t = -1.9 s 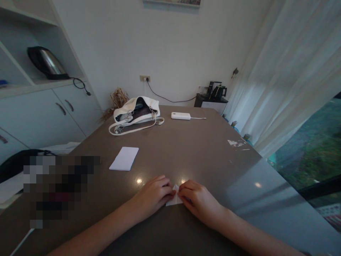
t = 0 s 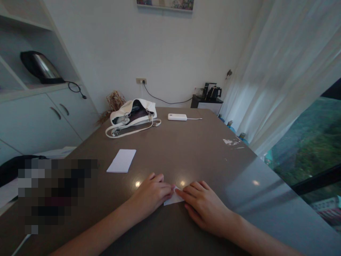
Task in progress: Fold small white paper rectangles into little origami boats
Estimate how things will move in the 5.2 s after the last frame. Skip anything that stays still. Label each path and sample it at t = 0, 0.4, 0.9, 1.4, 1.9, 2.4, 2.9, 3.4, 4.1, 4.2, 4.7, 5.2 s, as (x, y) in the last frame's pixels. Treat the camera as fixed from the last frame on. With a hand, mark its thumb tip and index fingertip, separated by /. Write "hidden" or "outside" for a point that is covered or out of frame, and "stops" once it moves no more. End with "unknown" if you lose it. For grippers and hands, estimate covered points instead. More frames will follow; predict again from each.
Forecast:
small folded white paper: (174, 197) (176, 196) (176, 196) (175, 196) (174, 195) (174, 195) (174, 196) (174, 195) (175, 194) (175, 194) (177, 190) (177, 191)
left hand: (172, 195)/(173, 193) (172, 198)/(175, 194) (172, 207)/(174, 195) (170, 205)/(174, 199) (170, 198)/(173, 199) (171, 190)/(172, 194) (170, 190)/(172, 194) (167, 193)/(165, 193) (170, 196)/(172, 191) (169, 196)/(171, 192) (173, 188)/(171, 185) (174, 191)/(175, 182)
right hand: (187, 206)/(176, 195) (191, 207)/(181, 200) (188, 205)/(185, 201) (180, 202)/(176, 200) (180, 198)/(178, 200) (178, 193)/(177, 195) (181, 192)/(174, 197) (191, 197)/(179, 199) (189, 197)/(183, 194) (185, 198)/(181, 190) (179, 185)/(182, 195) (181, 186)/(176, 186)

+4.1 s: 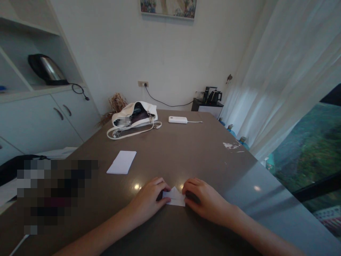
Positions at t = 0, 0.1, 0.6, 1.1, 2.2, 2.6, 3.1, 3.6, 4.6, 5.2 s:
left hand: (169, 199)/(170, 193) (168, 198)/(169, 195) (172, 191)/(170, 187) (173, 194)/(174, 184) (170, 197)/(170, 199) (169, 195)/(170, 194) (170, 198)/(168, 199) (174, 193)/(176, 196) (176, 192)/(175, 199) (175, 194)/(173, 201)
right hand: (188, 200)/(182, 197) (184, 201)/(180, 193) (178, 187)/(181, 198) (180, 189)/(175, 188) (181, 197)/(178, 200) (182, 198)/(179, 194) (178, 203)/(178, 200) (178, 194)/(176, 196) (184, 183)/(187, 197) (180, 191)/(180, 194)

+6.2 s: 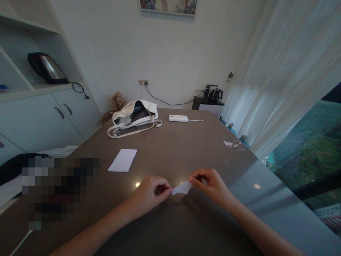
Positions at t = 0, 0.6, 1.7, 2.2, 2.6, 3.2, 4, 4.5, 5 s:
small folded white paper: (182, 188) (174, 186) (180, 188) (180, 190) (181, 192) (178, 188) (179, 193) (180, 197) (178, 198)
left hand: (171, 189)/(170, 194) (174, 187)/(174, 191) (180, 197)/(182, 187) (177, 192)/(181, 184) (180, 196)/(181, 187) (176, 188)/(176, 187) (179, 191)/(177, 188) (178, 197)/(176, 201) (180, 191)/(178, 194)
right hand: (190, 177)/(190, 182) (182, 186)/(184, 187) (179, 193)/(177, 195) (178, 189)/(181, 187) (178, 191)/(181, 187) (181, 185)/(187, 185) (179, 190)/(180, 192) (176, 195)/(182, 198) (178, 192)/(182, 191)

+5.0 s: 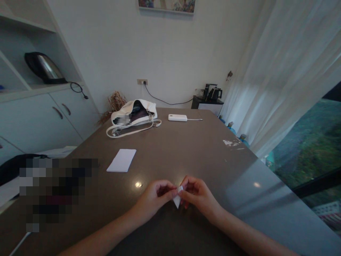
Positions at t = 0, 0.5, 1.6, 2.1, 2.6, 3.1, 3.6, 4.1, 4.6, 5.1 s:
small folded white paper: (177, 198) (178, 194) (178, 204) (176, 201) (175, 206) (174, 203) (176, 197) (174, 198) (175, 198) (177, 200)
left hand: (179, 191)/(178, 194) (179, 195)/(176, 197) (182, 202)/(176, 203) (180, 195)/(174, 199) (178, 198)/(170, 202) (174, 198)/(173, 201) (173, 196)/(174, 200) (176, 190)/(173, 195) (178, 193)/(172, 196) (179, 195)/(175, 195)
right hand: (177, 192)/(182, 191) (181, 189)/(182, 190) (177, 195)/(178, 194) (178, 197)/(179, 195) (177, 199)/(179, 201) (178, 199)/(180, 204) (178, 198)/(180, 203) (175, 193)/(178, 200) stops

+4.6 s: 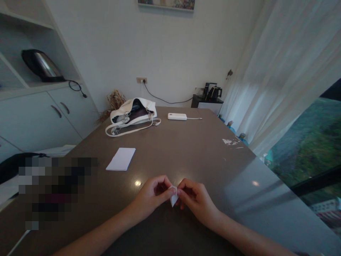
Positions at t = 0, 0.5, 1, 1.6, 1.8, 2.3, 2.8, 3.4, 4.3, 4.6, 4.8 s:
small folded white paper: (174, 196) (177, 198) (176, 195) (176, 192) (176, 193) (173, 193) (175, 189) (176, 186) (174, 192) stops
left hand: (177, 191)/(172, 194) (178, 193)/(174, 193) (179, 197)/(177, 187) (177, 189)/(176, 184) (177, 191)/(177, 187) (175, 186)/(174, 190) (178, 187)/(177, 188) (177, 186)/(176, 187) (176, 190)/(176, 192) (176, 189)/(174, 196) (177, 192)/(175, 197)
right hand: (175, 192)/(177, 197) (176, 194)/(179, 196) (176, 192)/(179, 194) (176, 188)/(176, 189) (174, 189)/(177, 191) (172, 190)/(175, 198) (173, 188)/(178, 198) (173, 193)/(175, 198) (173, 190)/(178, 197) (175, 188)/(177, 193) (174, 190)/(175, 192)

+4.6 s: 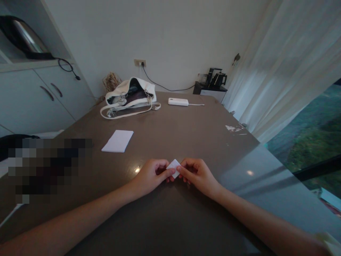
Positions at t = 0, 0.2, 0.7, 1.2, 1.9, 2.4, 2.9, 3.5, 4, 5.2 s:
left hand: (177, 170)/(174, 177) (178, 172)/(175, 178) (170, 173)/(173, 176) (172, 179)/(171, 177) (170, 170)/(167, 172) (170, 169)/(165, 171) (171, 170)/(167, 169) (169, 169)/(170, 170) (169, 169)/(170, 169) (165, 178)/(166, 178)
right hand: (176, 168)/(178, 174) (175, 170)/(175, 173) (179, 175)/(176, 174) (178, 178)/(176, 180) (178, 170)/(176, 171) (178, 170)/(177, 171) (177, 170)/(177, 172) (178, 171)/(175, 170) (179, 170)/(176, 170) (187, 173)/(182, 176)

